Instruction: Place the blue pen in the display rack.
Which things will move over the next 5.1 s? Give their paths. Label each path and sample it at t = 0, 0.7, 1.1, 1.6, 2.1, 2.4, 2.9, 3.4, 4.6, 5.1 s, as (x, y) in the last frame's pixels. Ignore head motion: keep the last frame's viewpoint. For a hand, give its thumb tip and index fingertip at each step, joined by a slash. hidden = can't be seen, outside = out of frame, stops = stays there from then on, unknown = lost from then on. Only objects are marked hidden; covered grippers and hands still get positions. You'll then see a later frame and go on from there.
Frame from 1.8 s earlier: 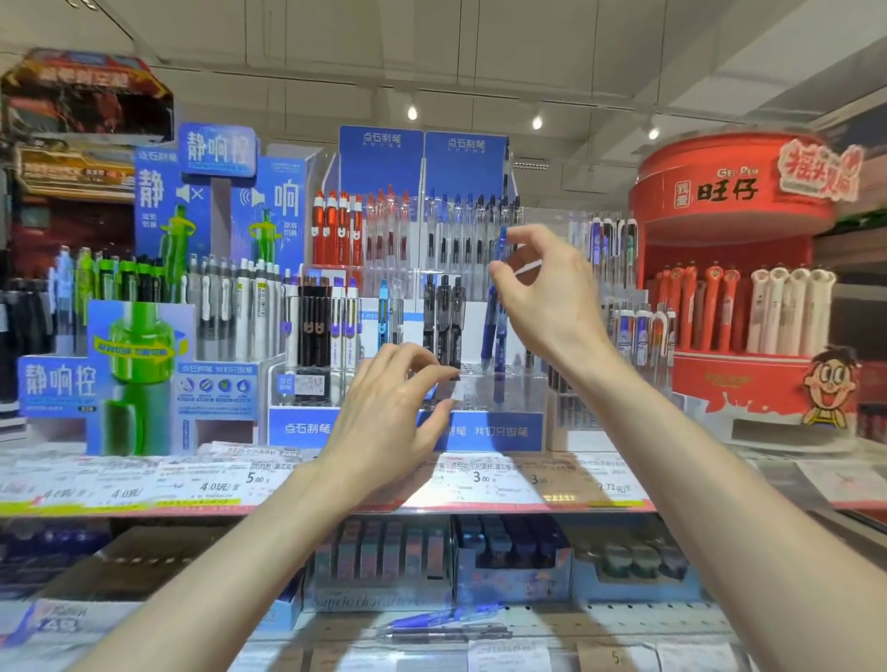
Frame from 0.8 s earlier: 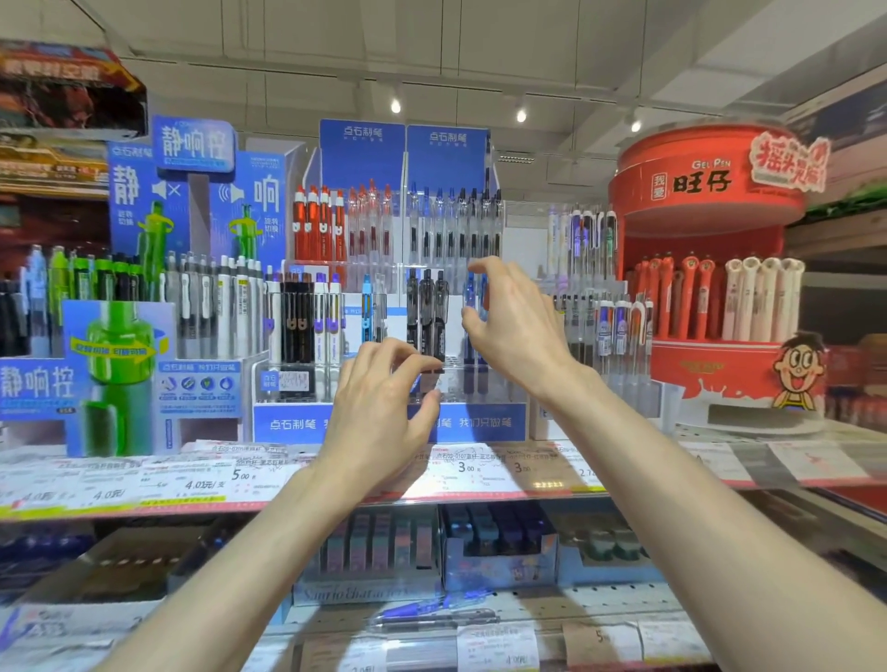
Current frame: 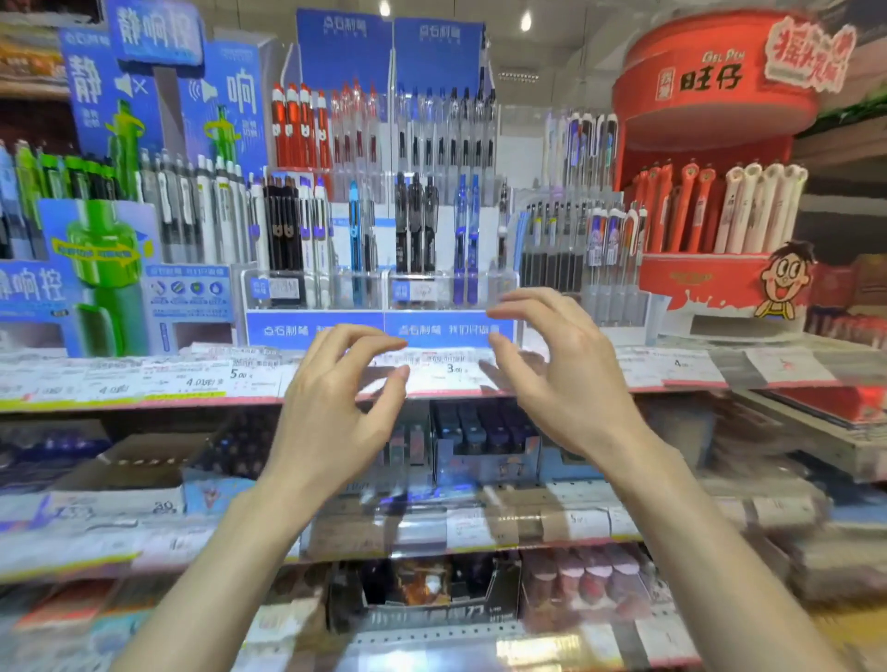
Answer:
blue gel pen: (423, 496) (423, 496) (423, 496) (424, 500) (426, 494) (428, 472) (430, 468) (443, 317) (448, 213) (446, 231)
left hand: (401, 371)/(399, 348) (379, 516)/(380, 496) (391, 491)/(391, 488) (398, 488)/(402, 497) (399, 492)/(401, 497) (404, 484)/(407, 476) (391, 482)/(399, 461) (398, 349)/(396, 342) (404, 294)/(410, 273) (403, 293)/(409, 272)
right hand: (498, 336)/(493, 316) (526, 502)/(522, 488) (480, 483)/(472, 481) (463, 487)/(471, 504) (457, 485)/(456, 491) (465, 459)/(457, 455) (472, 459)/(462, 456) (477, 293)/(485, 268) (446, 167)/(454, 146) (457, 181)/(457, 174)

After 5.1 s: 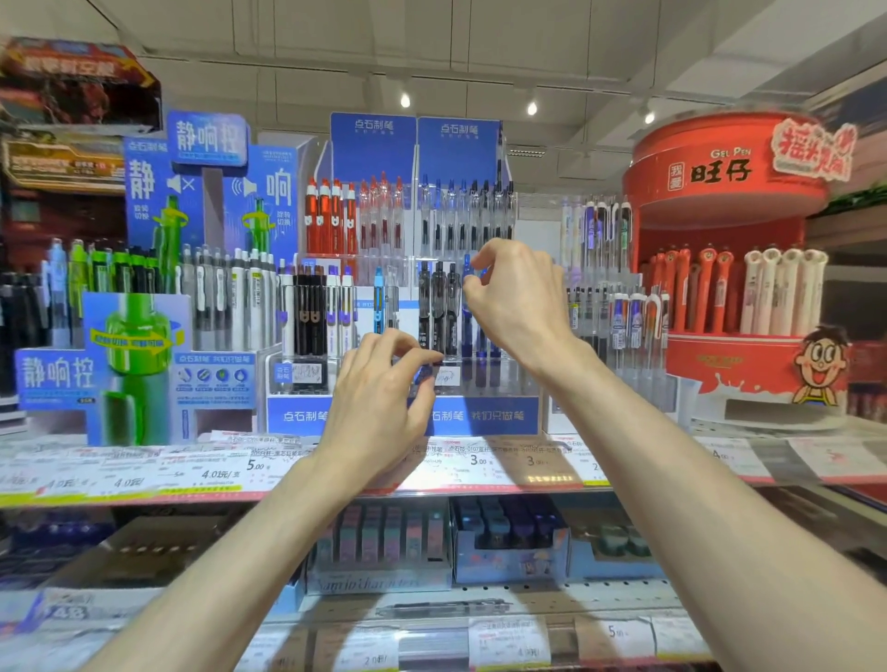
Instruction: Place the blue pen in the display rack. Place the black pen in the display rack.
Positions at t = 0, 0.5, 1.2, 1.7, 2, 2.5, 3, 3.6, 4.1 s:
black gel pen: (443, 608) (443, 608) (443, 608) (443, 608) (443, 608) (443, 608) (449, 612) (448, 602) (452, 589)
left hand: (425, 378)/(431, 356) (426, 379)/(432, 355) (429, 382)/(435, 355) (381, 491)/(390, 476) (374, 609)/(385, 588) (380, 643)/(379, 610) (418, 609)/(411, 589) (426, 609)/(416, 594) (425, 604)/(427, 586)
right hand: (480, 270)/(479, 262) (470, 282)/(477, 267) (472, 298)/(470, 269) (531, 455)/(521, 446) (547, 614)/(539, 594) (563, 649)/(561, 630) (483, 613)/(481, 588) (482, 598)/(480, 584) (494, 574)/(487, 573)

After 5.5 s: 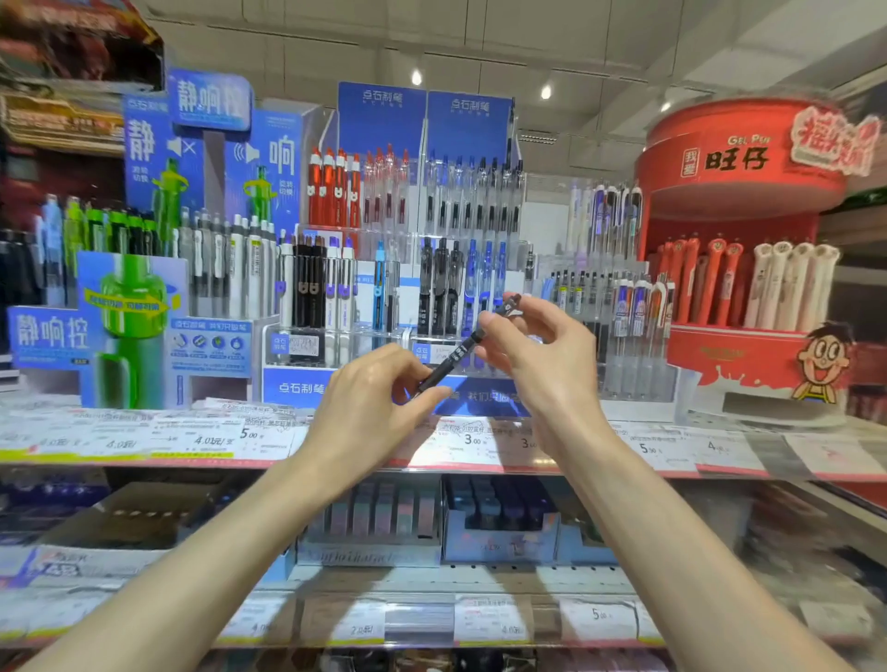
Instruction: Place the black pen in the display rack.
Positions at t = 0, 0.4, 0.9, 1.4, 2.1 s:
black gel pen: (463, 349) (490, 275) (463, 265) (451, 289) (452, 292)
left hand: (451, 389)/(427, 388) (430, 372)/(421, 346) (436, 362)/(428, 333) stops
right hand: (485, 315)/(503, 299) (502, 243)/(516, 218) (474, 239)/(483, 207) (459, 261)/(461, 230) (448, 271)/(457, 248)

